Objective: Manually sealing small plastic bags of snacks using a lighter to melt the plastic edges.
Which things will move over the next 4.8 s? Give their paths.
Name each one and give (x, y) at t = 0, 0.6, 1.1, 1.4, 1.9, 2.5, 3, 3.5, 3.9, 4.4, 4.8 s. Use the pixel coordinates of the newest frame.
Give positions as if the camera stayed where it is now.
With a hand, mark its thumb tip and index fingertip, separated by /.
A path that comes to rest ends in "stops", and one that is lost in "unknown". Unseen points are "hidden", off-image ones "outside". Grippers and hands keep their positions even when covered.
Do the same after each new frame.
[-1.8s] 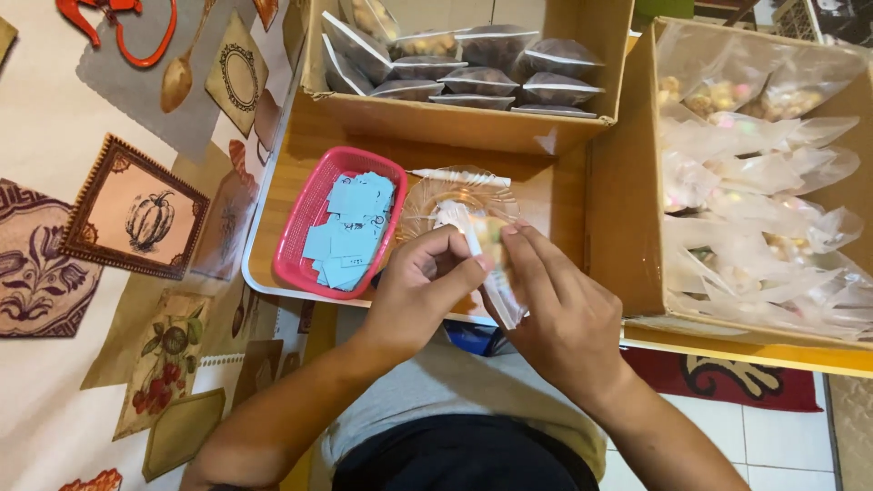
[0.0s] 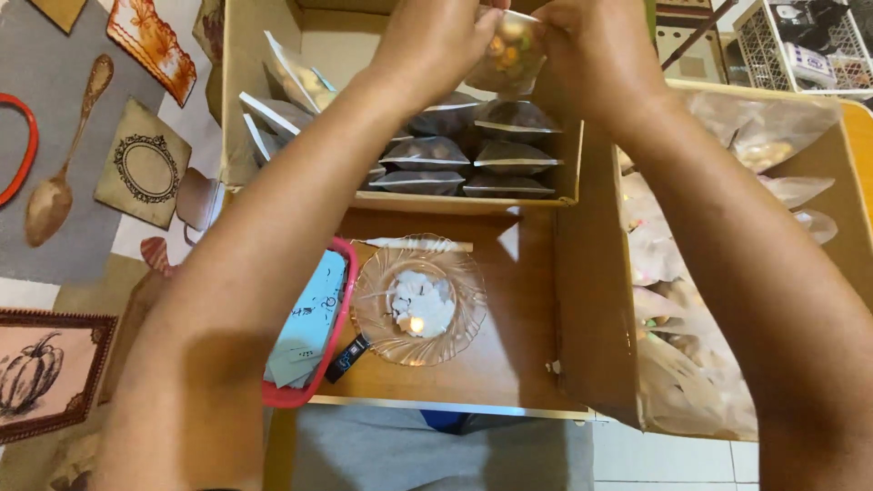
clear snack bag with folded top: (507, 55) (507, 78) (514, 83) (511, 83) (526, 87) stops
clear bag of colorful snacks: hidden hidden hidden hidden hidden (706, 418) (706, 418) (706, 418) (706, 418) (724, 408) (771, 423)
left hand: (493, 18)/(494, 18) (470, 63)/(488, 57) (487, 71)/(490, 69) (486, 84)/(466, 93) (540, 356)/(537, 359) (730, 412)/(726, 400) (729, 471)/(718, 447) (736, 310)/(722, 295) (745, 315)/(717, 335) (732, 474)/(706, 442) (701, 383)/(690, 368)
right hand: (552, 36)/(555, 52) (560, 67)/(550, 66) (563, 74)/(557, 72) (545, 88)/(572, 91) (587, 361)/(614, 357) (750, 414)/(755, 415) (766, 458)/(774, 447) (770, 433)/(773, 425) (734, 395)/(756, 408) (780, 450)/(767, 455) outside/(860, 438)

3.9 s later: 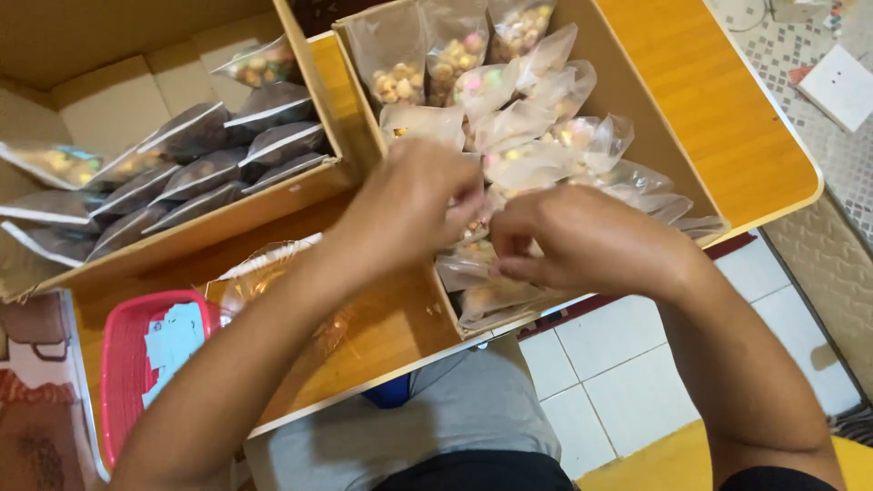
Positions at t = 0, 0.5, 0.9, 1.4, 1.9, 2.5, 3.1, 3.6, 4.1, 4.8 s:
clear bag of colorful snacks: (494, 295) (502, 282) (517, 279) (690, 277) (426, 420) outside (322, 481) (306, 490) (278, 481) outside
left hand: (476, 193)/(455, 223) (503, 339)/(490, 320) (455, 272)/(456, 262) (449, 300)/(450, 283) (467, 490)/(455, 423) outside/(371, 474) outside/(351, 474) outside/(329, 485) outside outside
right hand: (500, 267)/(520, 270) (533, 298)/(534, 307) (573, 259)/(570, 258) outside/(839, 259) (466, 411)/(469, 407) (287, 475)/(326, 450) (243, 477)/(240, 444) (238, 487)/(233, 487) outside (199, 393)/(196, 388)

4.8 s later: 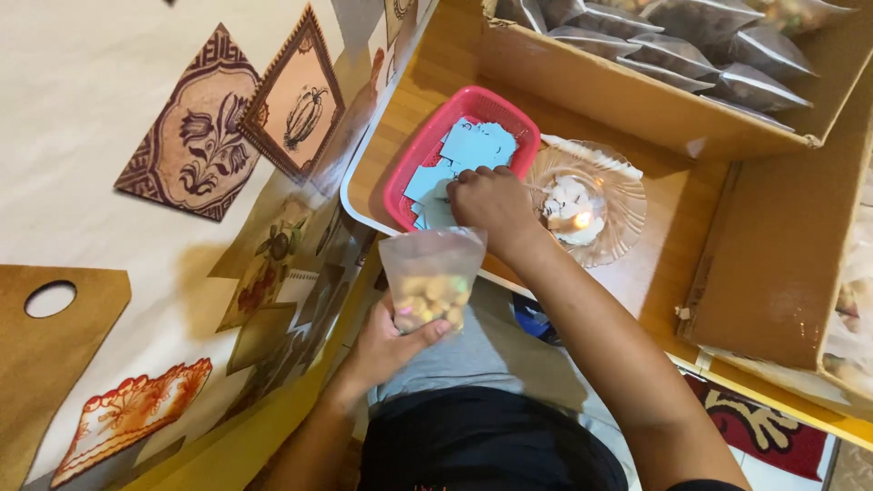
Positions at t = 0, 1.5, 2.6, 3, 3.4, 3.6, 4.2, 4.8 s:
clear bag of colorful snacks: (431, 282) (616, 355) (614, 341) (614, 343) (614, 339) (613, 339) stops
small blue paper label: (439, 213) (749, 336) (647, 345) (627, 356) (625, 364) (621, 367) (610, 364) (604, 369)
left hand: (455, 330)/(439, 294) (589, 393)/(596, 320) (611, 393)/(606, 336) (615, 399)/(618, 347) (612, 399)/(612, 341) (621, 401)/(613, 328) (600, 352)/(602, 308) (589, 345)/(594, 312)
right hand: (463, 202)/(462, 196) (738, 346)/(735, 331) (667, 365)/(664, 341) (652, 369)/(645, 342) (645, 359)/(645, 349) (642, 371)/(643, 352) (644, 362)/(646, 342) (648, 366)/(634, 351)

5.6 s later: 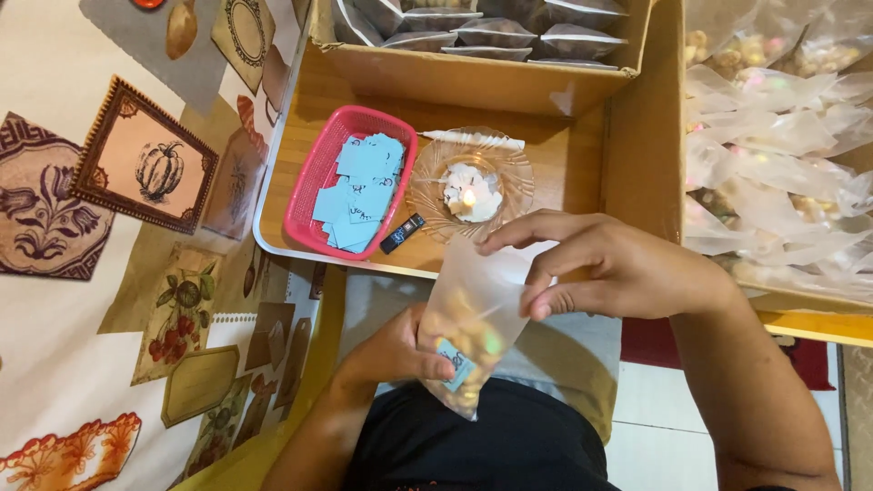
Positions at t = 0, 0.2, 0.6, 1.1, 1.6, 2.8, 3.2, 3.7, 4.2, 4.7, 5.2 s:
clear bag of colorful snacks: (473, 325) (479, 324) (499, 347) (490, 329) (482, 321) (509, 313) (512, 312) (514, 317) (504, 305) (507, 298) (510, 300)
small blue paper label: (453, 364) (460, 374) (472, 394) (479, 370) (492, 352) hidden hidden hidden hidden hidden hidden
left hand: (454, 374)/(484, 349) (462, 386)/(481, 341) (472, 409)/(486, 367) (484, 380)/(490, 335) (492, 360)/(488, 303) (462, 290)/(465, 279) (462, 290)/(468, 284) (454, 297)/(466, 301) (457, 294)/(469, 287) (459, 289)/(474, 278) (459, 289)/(470, 294)
right hand: (536, 310)/(527, 317) (542, 308)/(529, 320) (518, 297)/(496, 309) (508, 296)/(474, 278) (528, 308)/(530, 304) (566, 287)/(568, 276) (572, 289)/(576, 281) (568, 299)/(568, 302) (553, 311)/(551, 300) (550, 293)/(550, 266) (574, 281)/(580, 283)

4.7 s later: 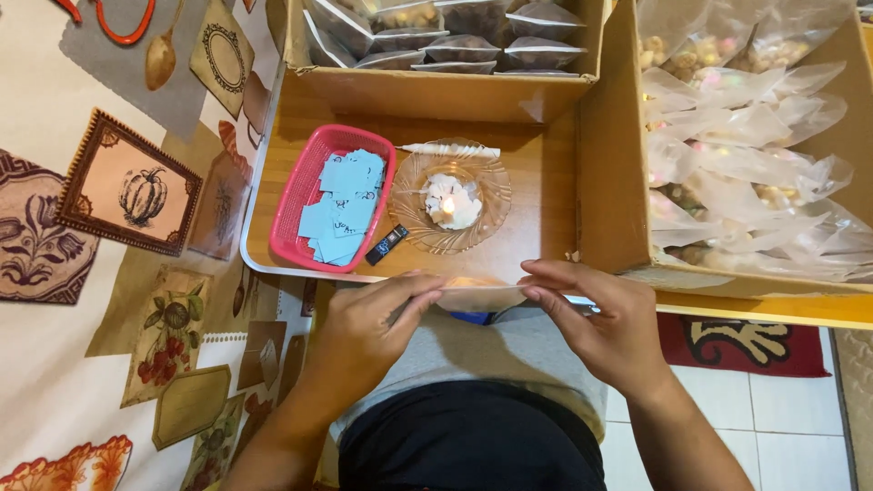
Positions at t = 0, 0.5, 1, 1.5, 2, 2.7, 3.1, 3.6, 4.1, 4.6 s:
clear bag of colorful snacks: (480, 297) (483, 299) (494, 301) (476, 298) (476, 296) (486, 298) (487, 307) (522, 313) (542, 308) (518, 307)
left hand: (433, 291)/(446, 279) (434, 291)/(443, 295) (461, 288)/(467, 295) (467, 288)/(467, 297) (439, 284)/(441, 289) (432, 287)/(441, 290) (432, 299)/(442, 303) (478, 319)/(483, 309) (495, 300)/(507, 286) (472, 292)/(485, 288)
right hand: (523, 291)/(519, 264) (543, 277)/(550, 279) (531, 300)/(538, 274) (481, 293)/(488, 288) (513, 291)/(518, 285) (544, 289)/(544, 283) (552, 297)/(540, 304) (587, 301)/(571, 309) (608, 309)/(587, 317) (572, 309)/(575, 293)

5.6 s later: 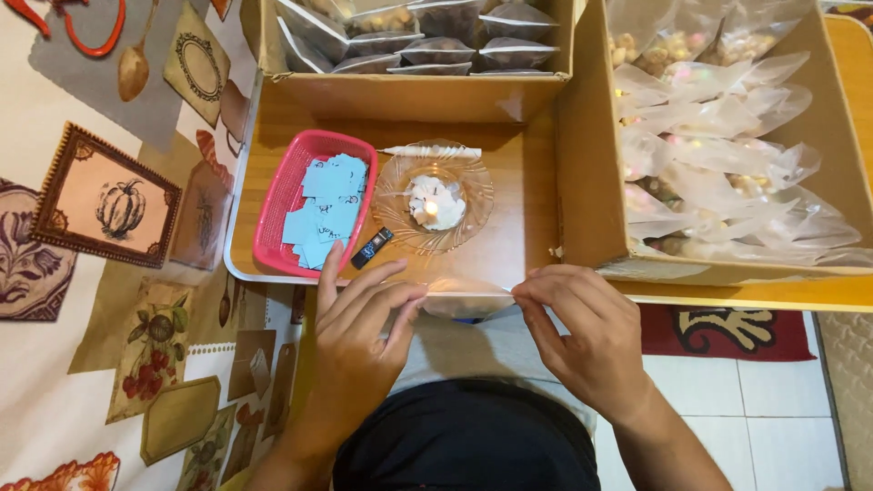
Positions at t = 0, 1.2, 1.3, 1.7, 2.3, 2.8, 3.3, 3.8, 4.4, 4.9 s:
clear bag of colorful snacks: (467, 300) (442, 304) (444, 303) (451, 304) (457, 301) (460, 301) (467, 306) (468, 303) (461, 301) (459, 295)
left hand: (419, 297)/(422, 300) (440, 302)/(436, 296) (440, 302)/(439, 295) (444, 296)/(442, 309) (417, 293)/(421, 295) (417, 295)/(419, 294) (417, 300)/(427, 305) (404, 303)/(426, 308) (418, 292)/(424, 281) (417, 288)/(424, 283)
right hand: (519, 292)/(520, 293) (445, 303)/(452, 299) (445, 303)/(452, 299) (454, 302)/(463, 298) (497, 296)/(498, 284) (517, 291)/(516, 282) (531, 302)/(527, 300) (528, 295)/(517, 302) (524, 302)/(505, 304) (511, 288)/(503, 273)

